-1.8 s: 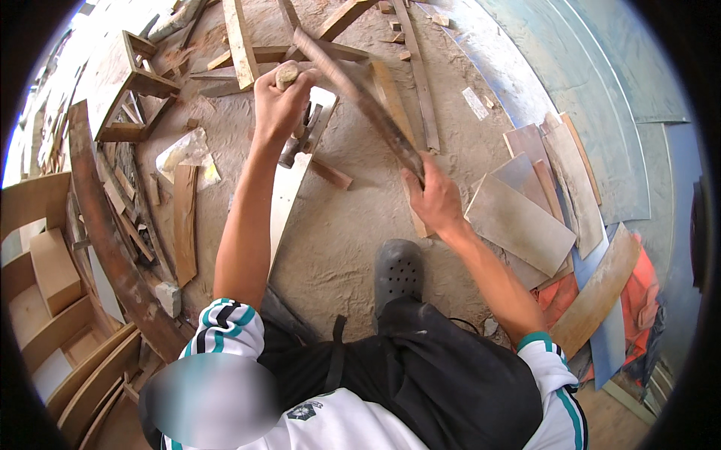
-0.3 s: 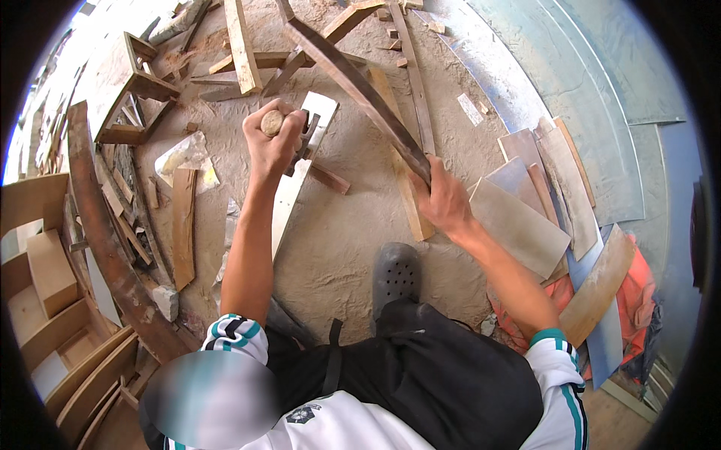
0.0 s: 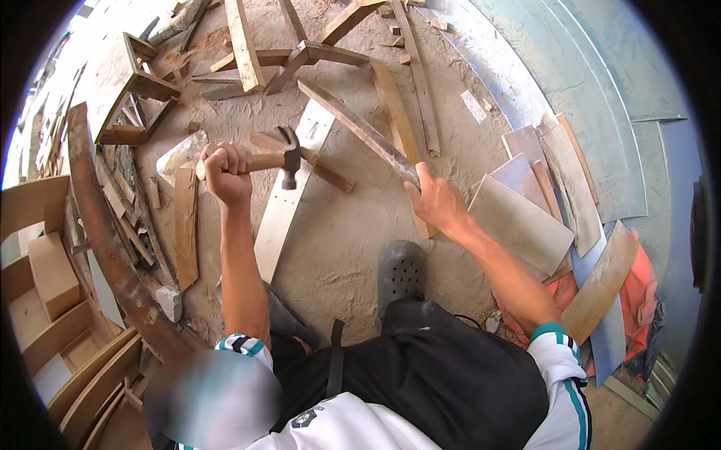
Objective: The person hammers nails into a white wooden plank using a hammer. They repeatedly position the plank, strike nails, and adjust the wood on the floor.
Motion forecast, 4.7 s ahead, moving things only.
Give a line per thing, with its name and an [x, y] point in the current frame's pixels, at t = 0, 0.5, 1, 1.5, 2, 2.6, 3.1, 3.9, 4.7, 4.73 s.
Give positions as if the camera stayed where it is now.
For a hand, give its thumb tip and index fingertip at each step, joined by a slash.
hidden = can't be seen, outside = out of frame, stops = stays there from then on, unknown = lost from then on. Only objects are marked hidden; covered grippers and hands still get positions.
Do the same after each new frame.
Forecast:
claw hammer with wooden handle: [259, 162] [249, 161] [250, 197] [295, 170] [343, 106] [328, 126] [360, 163] [418, 168] [382, 190] [383, 192]
white wooden plank: [290, 189] [290, 189] [290, 189] [290, 189] [290, 189] [290, 189] [290, 189] [281, 177] stops
long dark brown wooden slat: [364, 133] [431, 142] [425, 147] stops
left hand: [219, 151]/[220, 168] [201, 137]/[205, 158] [190, 173]/[197, 196] [254, 133]/[253, 160] [307, 82]/[301, 106] [290, 108]/[287, 131] [291, 116]/[319, 130] [330, 127]/[307, 112] [311, 120]/[313, 122] [312, 120]/[314, 122]
right hand: [410, 186]/[424, 174] [439, 177]/[454, 174] [356, 142]/[351, 140] [354, 133]/[355, 133] [412, 42]/[412, 47] [395, 26]/[395, 30] [362, 195]/[364, 179] [405, 183]/[407, 178] [381, 206]/[394, 198] [381, 209]/[394, 200]

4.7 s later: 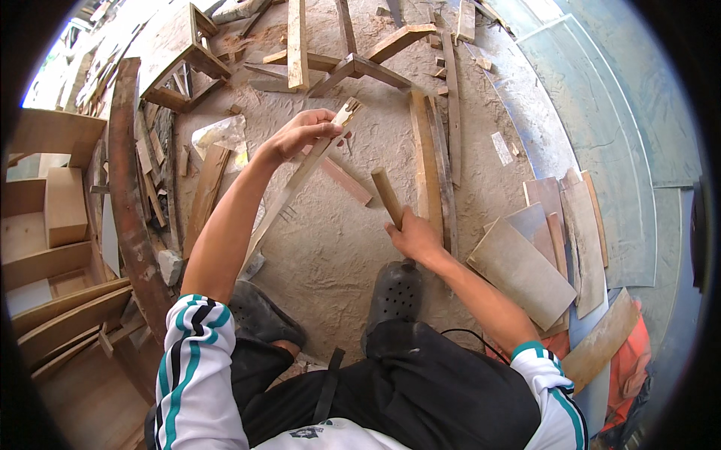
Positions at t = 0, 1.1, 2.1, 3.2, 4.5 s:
white wooden plank: [299, 178] [338, 183] [349, 179] [371, 174] [354, 165]
left hand: [341, 127]/[344, 130] [390, 80]/[378, 116] [301, 195]/[308, 219] [330, 195]/[329, 215] [345, 198]/[317, 175]
right hand: [390, 227]/[404, 222] [402, 97]/[387, 117] [383, 67]/[407, 93] [473, 96]/[428, 88] [402, 140]/[405, 133]

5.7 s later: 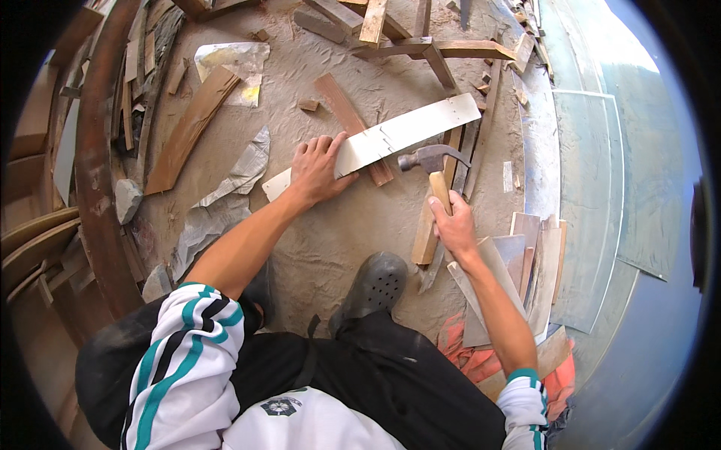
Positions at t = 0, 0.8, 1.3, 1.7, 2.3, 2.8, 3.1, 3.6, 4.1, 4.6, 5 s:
claw hammer with wooden handle: [439, 189] [430, 177] [434, 176] [436, 171] [438, 165] [429, 162] [418, 179] [416, 174] [420, 173] [422, 171] [428, 164]
right hand: [429, 200]/[437, 203] [411, 175]/[419, 169] [411, 173]/[417, 156] [418, 169]/[425, 154] [423, 165]/[427, 163] [413, 166]/[421, 158] [408, 179]/[415, 167] [406, 175]/[414, 167] [410, 172]/[415, 164] stops

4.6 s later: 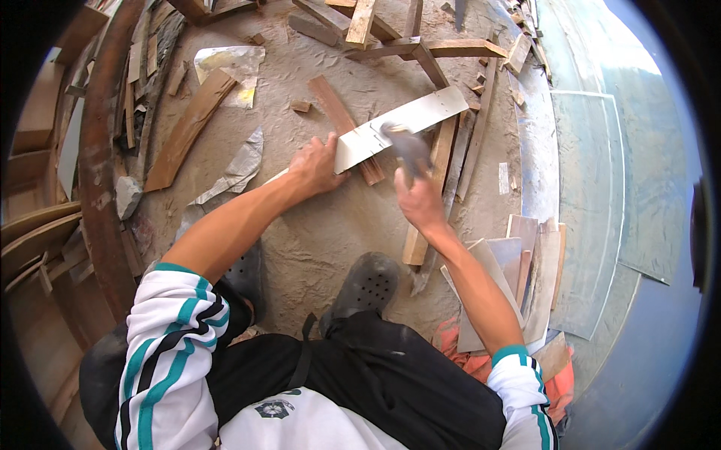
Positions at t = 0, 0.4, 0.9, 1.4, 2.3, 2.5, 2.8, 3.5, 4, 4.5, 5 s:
claw hammer with wooden handle: [413, 171] [419, 164] [409, 173] [409, 167] [408, 163] [420, 145] [407, 150] [440, 117] [413, 118] [414, 112] [417, 123]
right hand: [396, 169]/[404, 162] [398, 169]/[406, 159] [398, 172]/[406, 165] [394, 164]/[397, 155] [401, 166]/[409, 157] [404, 151]/[410, 150] [400, 158]/[404, 153] [419, 116]/[424, 114] [394, 128]/[400, 125] [394, 122]/[405, 120] [403, 138]/[414, 134]

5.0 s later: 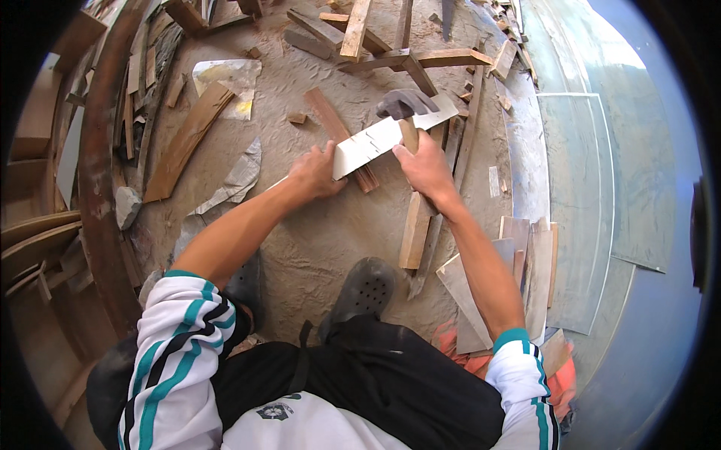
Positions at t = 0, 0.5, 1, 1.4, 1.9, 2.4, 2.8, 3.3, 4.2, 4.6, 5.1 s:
claw hammer with wooden handle: [410, 133] [462, 182] [446, 189] [424, 197] [421, 197] [395, 201] [410, 208] [408, 211] [376, 231] [362, 191] [347, 189]
white wooden plank: [365, 146] [342, 159] [336, 152] [350, 151] [348, 145] [370, 139] [375, 152] [370, 157] [353, 160] [374, 170] [374, 170]
small wooden block: [296, 118] [296, 118] [296, 118] [296, 118] [296, 118] [296, 118] [296, 118] [296, 118] [296, 118] [296, 118] [285, 128]
left hand: [344, 183]/[328, 144] [330, 158]/[333, 176] [320, 156]/[305, 156] [334, 189]/[320, 147] [322, 187]/[311, 144] [340, 176]/[336, 134] [342, 183]/[343, 143] [350, 185]/[348, 136] [340, 186]/[338, 140] [340, 240]/[374, 184] [290, 143]/[284, 120]
right hand: [398, 147]/[408, 143] [446, 177]/[450, 183] [432, 189]/[434, 194] [411, 200]/[418, 205] [408, 203]/[414, 206] [383, 201]/[392, 192] [397, 208]/[404, 195] [398, 212]/[404, 201] [368, 225]/[365, 232] [347, 175]/[341, 188] [353, 179]/[333, 175]

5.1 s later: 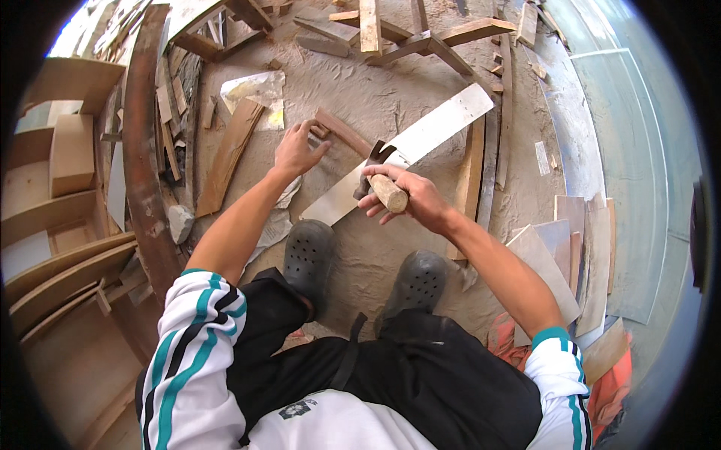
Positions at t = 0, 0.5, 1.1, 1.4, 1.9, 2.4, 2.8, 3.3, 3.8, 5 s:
claw hammer with wooden handle: [382, 184] [396, 156] [392, 143] [391, 136] [395, 131] [393, 131] [397, 132] [395, 127] stops
small wooden block: [318, 132] [349, 159] [383, 168] [383, 168] [383, 168] [383, 168] [383, 168] [383, 168] [383, 168] hidden
left hand: [326, 144]/[316, 123] [353, 170]/[346, 148] [337, 166]/[335, 148] [354, 141]/[362, 138] [371, 134]/[375, 136] [370, 99]/[378, 90] [376, 182]/[362, 157] [388, 171]/[375, 155] [376, 170]/[368, 151] [385, 171]/[372, 153]
right hand: [385, 174]/[368, 172] [394, 151]/[390, 152] [395, 127]/[386, 140] [398, 118]/[387, 133] [396, 117]/[390, 129] [389, 124]/[396, 138] [392, 121]/[400, 136] [391, 116]/[398, 133] [390, 116]/[399, 132] [389, 113]/[397, 126]

